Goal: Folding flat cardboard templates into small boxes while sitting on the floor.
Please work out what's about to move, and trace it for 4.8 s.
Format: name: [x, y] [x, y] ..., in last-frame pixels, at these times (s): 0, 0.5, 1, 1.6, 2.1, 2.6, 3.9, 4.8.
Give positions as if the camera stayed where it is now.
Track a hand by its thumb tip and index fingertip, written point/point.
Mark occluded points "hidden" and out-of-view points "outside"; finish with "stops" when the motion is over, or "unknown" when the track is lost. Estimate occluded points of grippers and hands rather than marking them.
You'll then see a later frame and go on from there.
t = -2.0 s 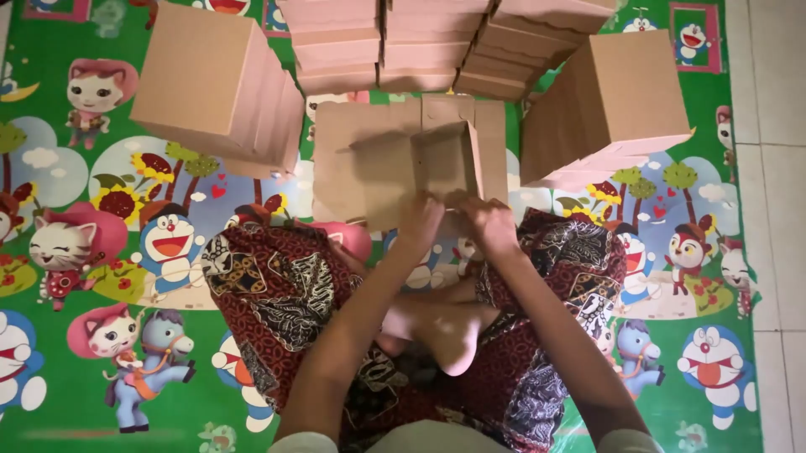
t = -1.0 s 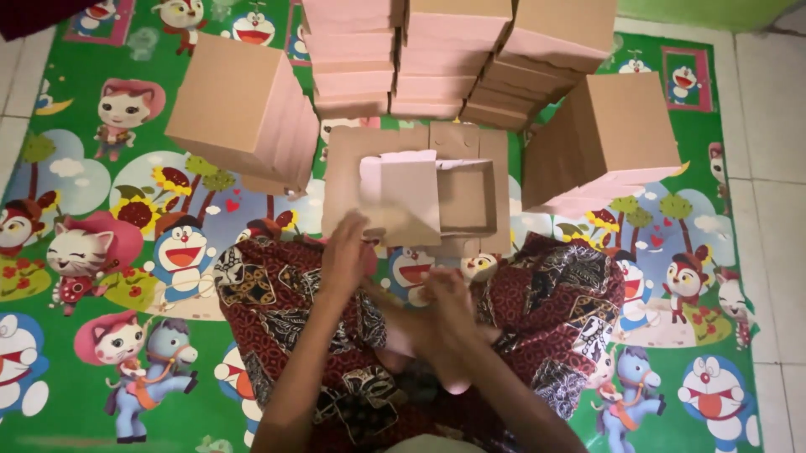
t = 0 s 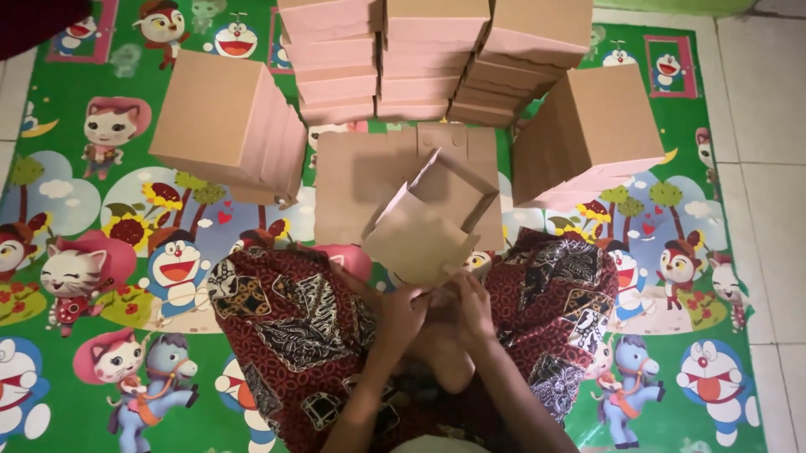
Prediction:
small brown cardboard box: [432, 216] [434, 219] [428, 213] [430, 216] [434, 219] [443, 217] [451, 220] [434, 237]
left hand: [433, 291]/[431, 287] [438, 278]/[438, 278] [442, 279]/[433, 269] [445, 286]/[448, 272] [441, 279]/[439, 277] [432, 256]/[437, 249] [461, 218]/[457, 212] [455, 242]/[453, 233]
right hand: [445, 272]/[447, 272] [452, 279]/[456, 275] [443, 284]/[442, 278] [441, 282]/[445, 275] [445, 287]/[445, 281] [440, 304]/[476, 256] [490, 225]/[489, 217] [464, 235]/[464, 231]

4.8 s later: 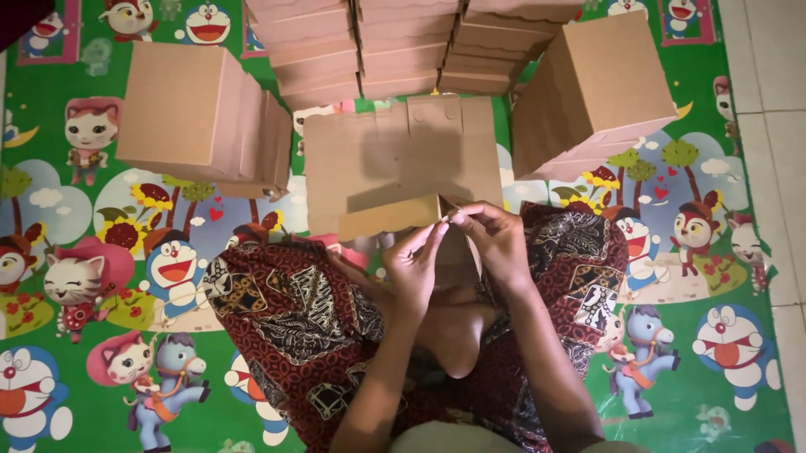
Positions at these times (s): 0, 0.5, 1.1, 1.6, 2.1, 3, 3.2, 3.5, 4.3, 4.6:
small brown cardboard box: [422, 224] [418, 222] [413, 209] [419, 220] [418, 221] [420, 207] stops
left hand: [443, 228]/[441, 219] [440, 219]/[433, 210] [440, 203]/[437, 202] [403, 203]/[407, 190] [371, 183]/[368, 183] [372, 203]/[373, 175] [376, 216]/[380, 180] [375, 201]/[386, 168] [374, 212]/[384, 185] [395, 246]/[390, 209]
right hand: [453, 220]/[453, 216] [455, 221]/[450, 215] [437, 220]/[447, 203] [455, 205]/[474, 192] [460, 206]/[485, 171] [476, 211]/[468, 175] [471, 220]/[466, 190] [472, 212]/[470, 180] [467, 219]/[459, 188] [469, 240]/[458, 210]

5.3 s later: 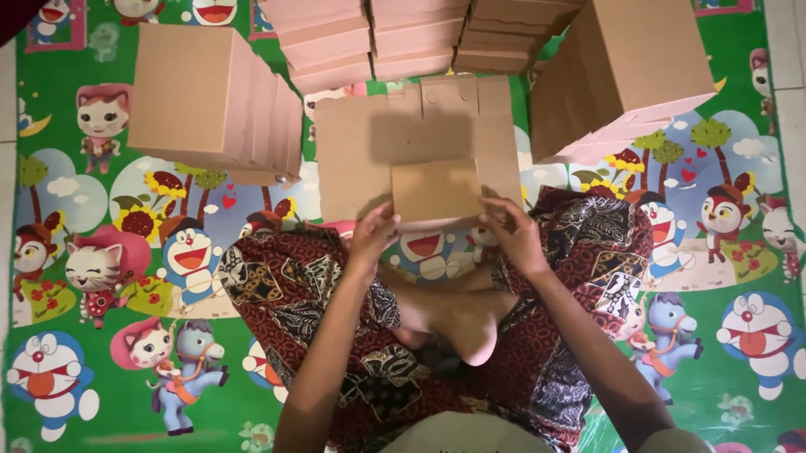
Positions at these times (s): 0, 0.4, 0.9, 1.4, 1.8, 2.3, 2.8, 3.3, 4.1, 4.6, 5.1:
small brown cardboard box: [436, 193] [439, 196] [439, 206] [433, 200] [408, 166] [142, 87] [158, 85] [180, 79] stops
flat die-cut cardboard template: [414, 147] [414, 147] [414, 147] [414, 147] [414, 147] [414, 147] [414, 147] [414, 147] [410, 160] [402, 167] [405, 159]
left hand: [400, 215]/[389, 201] [407, 223]/[401, 204] [408, 217]/[400, 201] [411, 217]/[395, 202] [384, 204]/[338, 168] [126, 121]/[77, 137] [126, 119]/[91, 134] [259, 213]/[201, 194] [459, 248]/[445, 211] stops
right hand: [477, 220]/[480, 201] [477, 224]/[481, 211] [480, 217]/[481, 204] [465, 209]/[467, 191] [488, 190]/[489, 168] [465, 196]/[465, 177] [469, 189]/[461, 181] [470, 187]/[499, 163] [451, 210]/[452, 192] [457, 140]/[455, 106] [458, 204]/[459, 181]

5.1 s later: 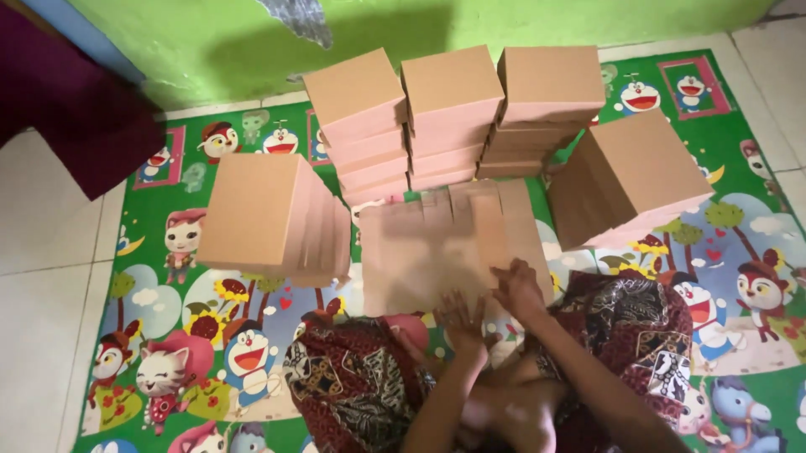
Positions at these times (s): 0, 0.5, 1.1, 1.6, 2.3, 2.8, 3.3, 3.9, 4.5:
left hand: [500, 333]/[480, 299] [508, 340]/[484, 299] [462, 319]/[462, 288] [475, 318]/[468, 282] [468, 302]/[463, 272] [482, 304]/[475, 268] [461, 282]/[473, 260] [462, 298]/[471, 266] [447, 293]/[446, 268]
right hand: [495, 292]/[493, 269] [503, 279]/[514, 265] [506, 277]/[506, 271] [492, 272]/[498, 251] [497, 270]/[503, 254] [500, 306]/[494, 283] [494, 204]/[493, 191] [474, 246]/[470, 240] [475, 266]/[469, 245]

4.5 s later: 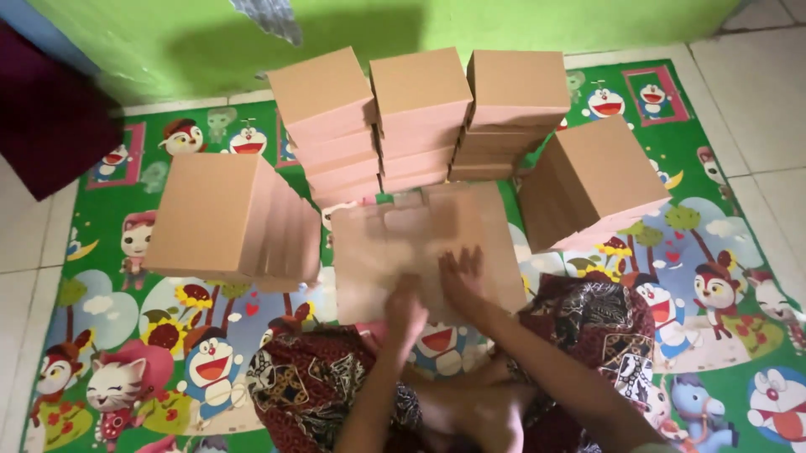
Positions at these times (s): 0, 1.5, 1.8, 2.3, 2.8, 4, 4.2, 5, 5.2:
flat die-cut cardboard template: [422, 254] [420, 257] [421, 262] [421, 262] [417, 262] [445, 256] stops
left hand: [416, 296]/[415, 271] [377, 279]/[367, 246] [377, 291]/[375, 254] [370, 262]/[358, 232] [366, 284]/[367, 265] [426, 279]/[411, 242] [448, 285]/[433, 240] [428, 250]/[424, 229] [435, 290]/[429, 267]
right hand: [443, 269]/[437, 247] [473, 267]/[470, 238] [462, 280]/[456, 245] [464, 279]/[455, 242] [463, 278]/[456, 236] [444, 263]/[449, 231] [441, 262]/[447, 233] [473, 275]/[454, 247] [473, 275]/[455, 245]

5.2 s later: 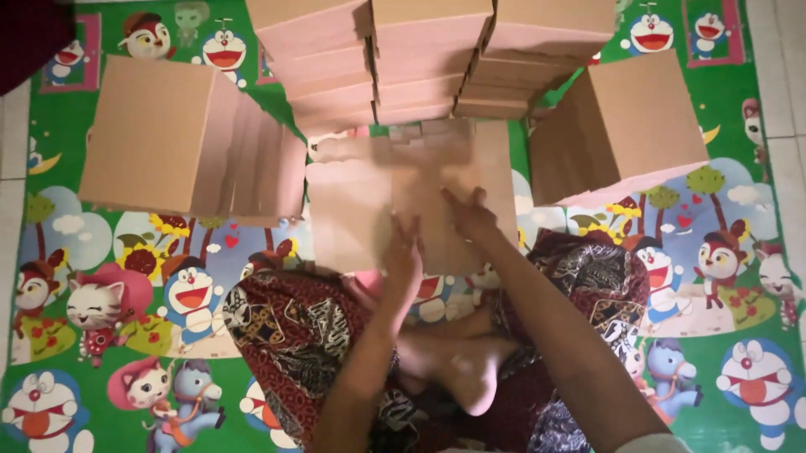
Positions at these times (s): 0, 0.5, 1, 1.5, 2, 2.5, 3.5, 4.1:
flat die-cut cardboard template: [435, 201] [398, 214] [419, 212] [408, 208] [407, 207] [402, 197] stops
left hand: [417, 238]/[414, 214] [427, 270]/[406, 260] [403, 245]/[402, 218] [376, 263]/[378, 266] [416, 265]/[410, 270] [435, 234]/[424, 234] [440, 274]/[434, 232] [437, 281]/[427, 234]
right hand: [460, 226]/[445, 191] [450, 243]/[480, 200] [452, 263]/[460, 230] [497, 241]/[496, 243] [494, 247]/[503, 240] [480, 250]/[494, 235] [462, 261]/[454, 227] [465, 261]/[452, 226]

